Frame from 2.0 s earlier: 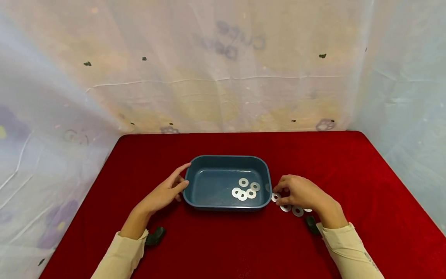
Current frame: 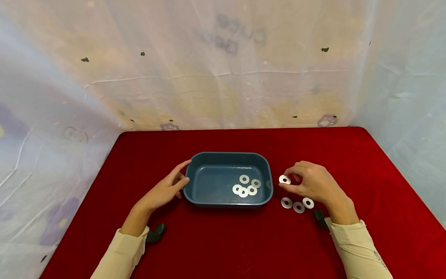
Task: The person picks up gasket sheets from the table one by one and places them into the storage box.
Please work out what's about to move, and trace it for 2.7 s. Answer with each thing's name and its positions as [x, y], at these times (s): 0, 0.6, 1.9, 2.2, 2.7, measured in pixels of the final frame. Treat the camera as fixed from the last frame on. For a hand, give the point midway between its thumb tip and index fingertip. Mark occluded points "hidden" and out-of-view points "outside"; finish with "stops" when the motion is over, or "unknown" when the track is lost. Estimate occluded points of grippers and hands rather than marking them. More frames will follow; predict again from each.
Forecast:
silver ring gasket: [284, 180] [286, 178] [280, 175] [276, 172] [265, 165]
right hand: [282, 183] [283, 180] [277, 179] [273, 177] [263, 171]

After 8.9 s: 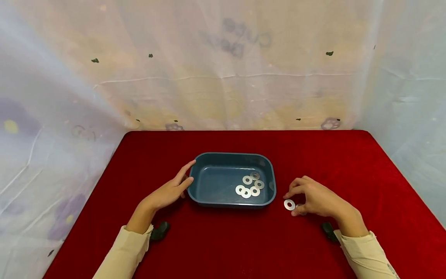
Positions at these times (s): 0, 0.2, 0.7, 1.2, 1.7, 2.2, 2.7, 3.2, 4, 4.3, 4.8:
right hand: [285, 209] [286, 209] [286, 209] [289, 208] [290, 205] [295, 206] [296, 206] [294, 203] [290, 201] stops

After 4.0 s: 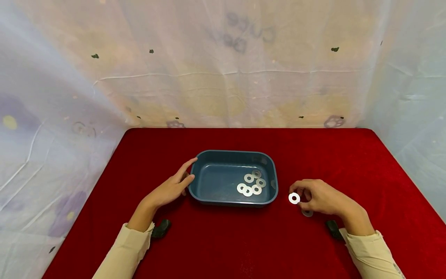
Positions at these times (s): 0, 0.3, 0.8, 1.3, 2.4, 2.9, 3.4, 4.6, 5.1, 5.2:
silver ring gasket: [294, 198] [293, 199] [294, 200] [294, 195] [299, 187] [298, 186] [297, 180] [290, 171] [285, 165] [285, 164]
right hand: [293, 200] [291, 201] [291, 203] [291, 199] [297, 192] [297, 190] [296, 184] [287, 175] [283, 169] [282, 168]

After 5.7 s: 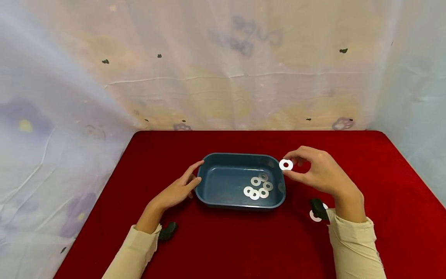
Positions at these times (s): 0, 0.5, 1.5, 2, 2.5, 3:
silver ring gasket: [286, 165] [282, 166] [270, 171] [263, 176] [260, 179] [260, 181]
right hand: [283, 169] [280, 170] [267, 174] [259, 180] [256, 182] [254, 184]

